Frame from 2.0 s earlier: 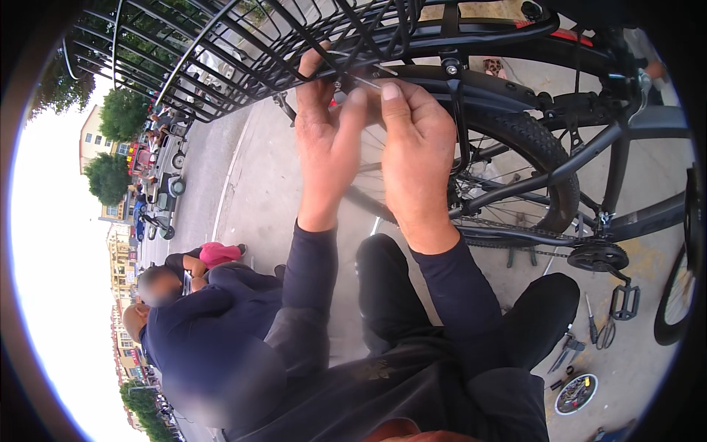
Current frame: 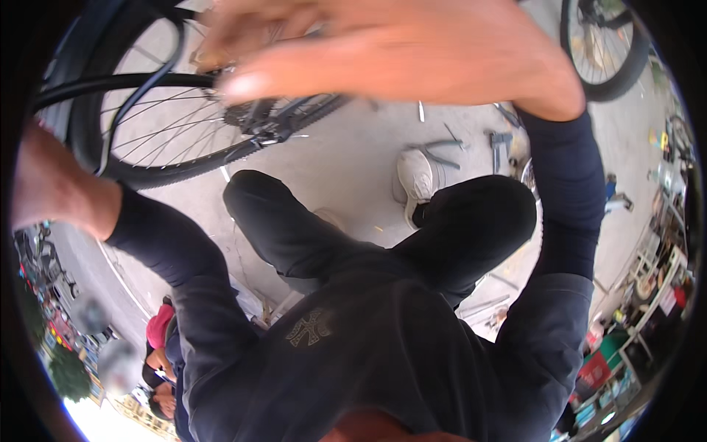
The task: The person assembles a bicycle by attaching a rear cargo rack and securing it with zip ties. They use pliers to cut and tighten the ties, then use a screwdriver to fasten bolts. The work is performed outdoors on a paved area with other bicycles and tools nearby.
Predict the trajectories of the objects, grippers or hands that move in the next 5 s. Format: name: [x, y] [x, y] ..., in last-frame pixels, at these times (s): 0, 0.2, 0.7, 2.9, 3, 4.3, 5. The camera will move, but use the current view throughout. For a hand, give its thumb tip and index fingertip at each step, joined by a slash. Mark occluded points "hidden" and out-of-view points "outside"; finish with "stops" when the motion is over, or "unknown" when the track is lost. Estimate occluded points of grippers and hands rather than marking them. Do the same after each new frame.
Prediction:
right hand: [265, 66]/[235, 20] [457, 121]/[463, 114] [449, 161]/[450, 150] [225, 55]/outside [218, 57]/outside [168, 124]/[154, 104] [251, 145]/outside

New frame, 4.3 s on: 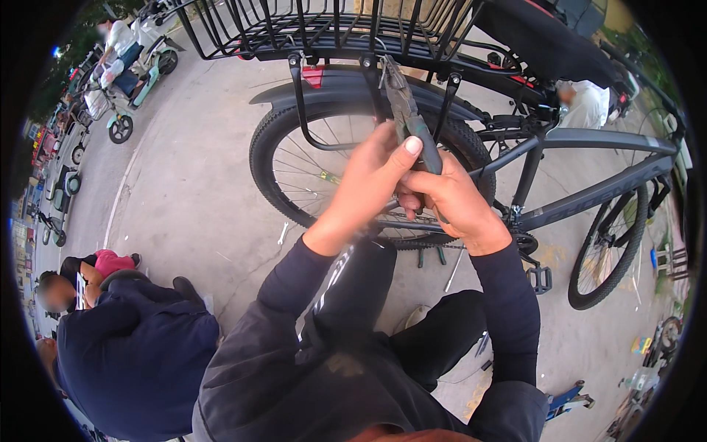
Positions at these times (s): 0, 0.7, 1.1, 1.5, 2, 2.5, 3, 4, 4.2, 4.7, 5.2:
green-handled combination pliers: [412, 124] [429, 119] [434, 112] [439, 124] [425, 128] [408, 129] [386, 125] [408, 121] [419, 119] [418, 113] [426, 123]
left hand: [414, 138]/[421, 135] [438, 91]/[451, 128] [445, 85]/[457, 122] [388, 106]/[377, 94] [394, 100]/[375, 105] [382, 100]/[365, 101] [357, 109]/[354, 108] [432, 147]/[445, 164] [442, 143]/[455, 162] [436, 144]/[456, 154] [450, 125]/[448, 142]
right hand: [401, 173]/[397, 159] [423, 210]/[487, 164] [469, 157]/[484, 146] [453, 174]/[466, 157] [427, 178]/[431, 175] [403, 180]/[402, 178] [375, 187]/[377, 188] [412, 201]/[458, 178] [435, 176]/[472, 163] [430, 161]/[469, 154] [431, 167]/[454, 159]

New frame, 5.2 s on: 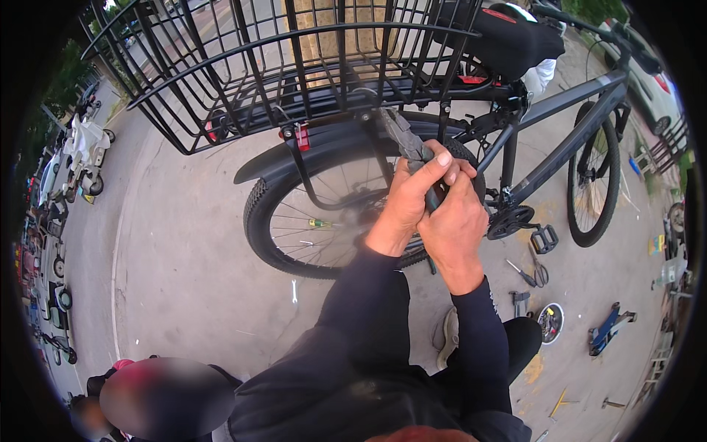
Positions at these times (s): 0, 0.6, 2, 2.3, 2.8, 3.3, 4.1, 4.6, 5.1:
green-handled combination pliers: [416, 152] [385, 144] [532, 255] [521, 271] [498, 338] hidden hidden [369, 5] [367, 0]
thin silver tie wire: [376, 99] [357, 95] hidden [329, 115] hidden hidden hidden hidden hidden
left hand: [445, 151]/[445, 166] [425, 140]/[427, 160] [335, 132]/[345, 133] [337, 137]/[363, 132] [505, 338]/[487, 278] unknown
right hand: [430, 190]/[449, 176] [417, 199]/[425, 172] [525, 256]/[522, 265] [514, 274]/[513, 281] [505, 357]/[517, 335] unknown

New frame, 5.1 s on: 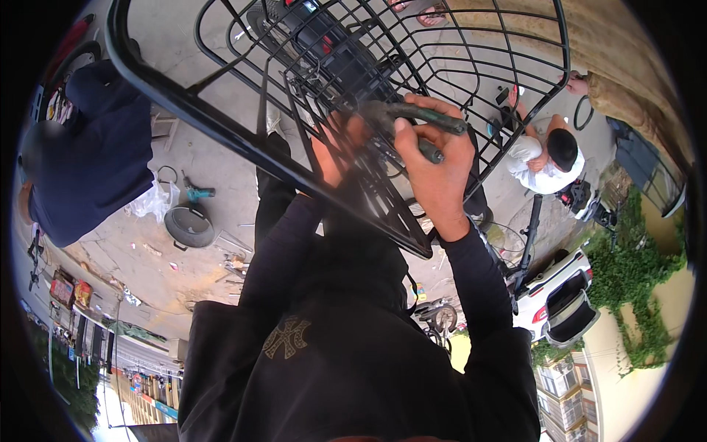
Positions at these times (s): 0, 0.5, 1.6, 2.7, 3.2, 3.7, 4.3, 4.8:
green-handled combination pliers: [411, 120] [409, 125] [371, 84] [388, 81] [404, 117] [442, 128] [275, 268] [293, 167]
left hand: [355, 116]/[359, 127] [359, 116]/[360, 130] [312, 84]/[318, 79] [314, 80]/[316, 75] [352, 123]/[345, 107] [334, 109]/[341, 109] [297, 245]/[308, 256] [313, 171]/[309, 158]
right hand: [399, 127]/[417, 101] [398, 129]/[414, 101] [349, 94]/[367, 60] [369, 85]/[385, 58] [394, 129]/[405, 102] [430, 139]/[452, 113] [266, 294]/[271, 281] [272, 188]/[284, 168]

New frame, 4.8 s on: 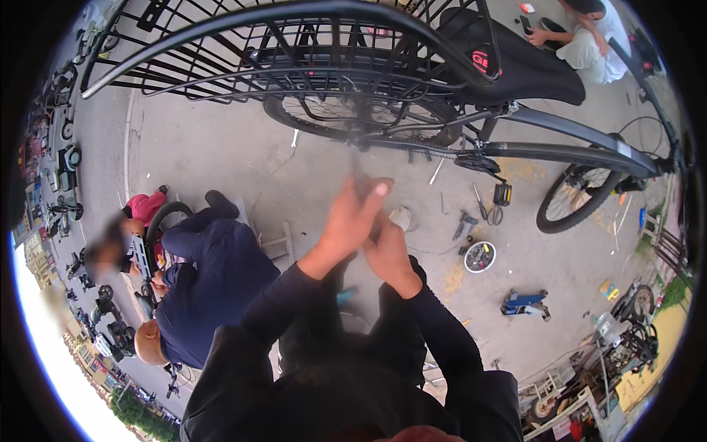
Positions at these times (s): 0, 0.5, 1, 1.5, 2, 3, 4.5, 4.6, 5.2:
green-handled combination pliers: [367, 199] [381, 120] [391, 111] [384, 95] [377, 89] hidden [381, 94] [382, 93] [378, 106]
thin silver tie wire: hidden [354, 88] [354, 88] [354, 88] [353, 80] hidden [363, 63] [365, 61] [362, 68]
left hand: [380, 185]/[377, 180] [401, 131]/[408, 116] [405, 119]/[400, 111] [394, 97]/[399, 101] [387, 90]/[396, 98] [388, 88]/[384, 91] [391, 97]/[400, 113] [392, 97]/[401, 113] [392, 111]/[397, 121]
right hand: [361, 234]/[365, 208] [401, 156]/[418, 125] [403, 151]/[423, 126] [394, 136]/[415, 116] [385, 132]/[409, 112] [382, 124]/[400, 119] [383, 130]/[404, 120] [383, 131]/[404, 120] [374, 137]/[400, 114]

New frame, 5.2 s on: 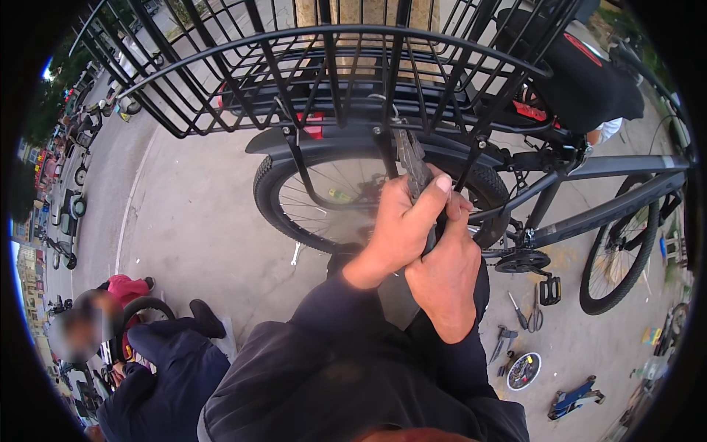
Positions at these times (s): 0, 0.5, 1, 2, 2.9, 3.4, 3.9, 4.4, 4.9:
green-handled combination pliers: [419, 179] [411, 194] [427, 172] [427, 170] [437, 169] [447, 169] [441, 163] [437, 165] [435, 161]
thin silver tie wire: [394, 112] [394, 112] [394, 112] [391, 100] [394, 91] [398, 97] stops
left hand: [445, 178]/[451, 198] [437, 192]/[443, 208] [456, 177]/[460, 184] [452, 175]/[454, 177] [451, 149]/[454, 173] [467, 154]/[471, 176] [465, 156]/[468, 177] [468, 149]/[455, 184] [463, 152]/[463, 179]
right hand: [411, 233]/[448, 192] [401, 234]/[438, 202] [419, 225]/[450, 188] [431, 235]/[425, 219] [444, 214]/[427, 201] [455, 219]/[505, 205] [453, 210]/[484, 204] [444, 215]/[473, 209] [429, 223]/[469, 197]

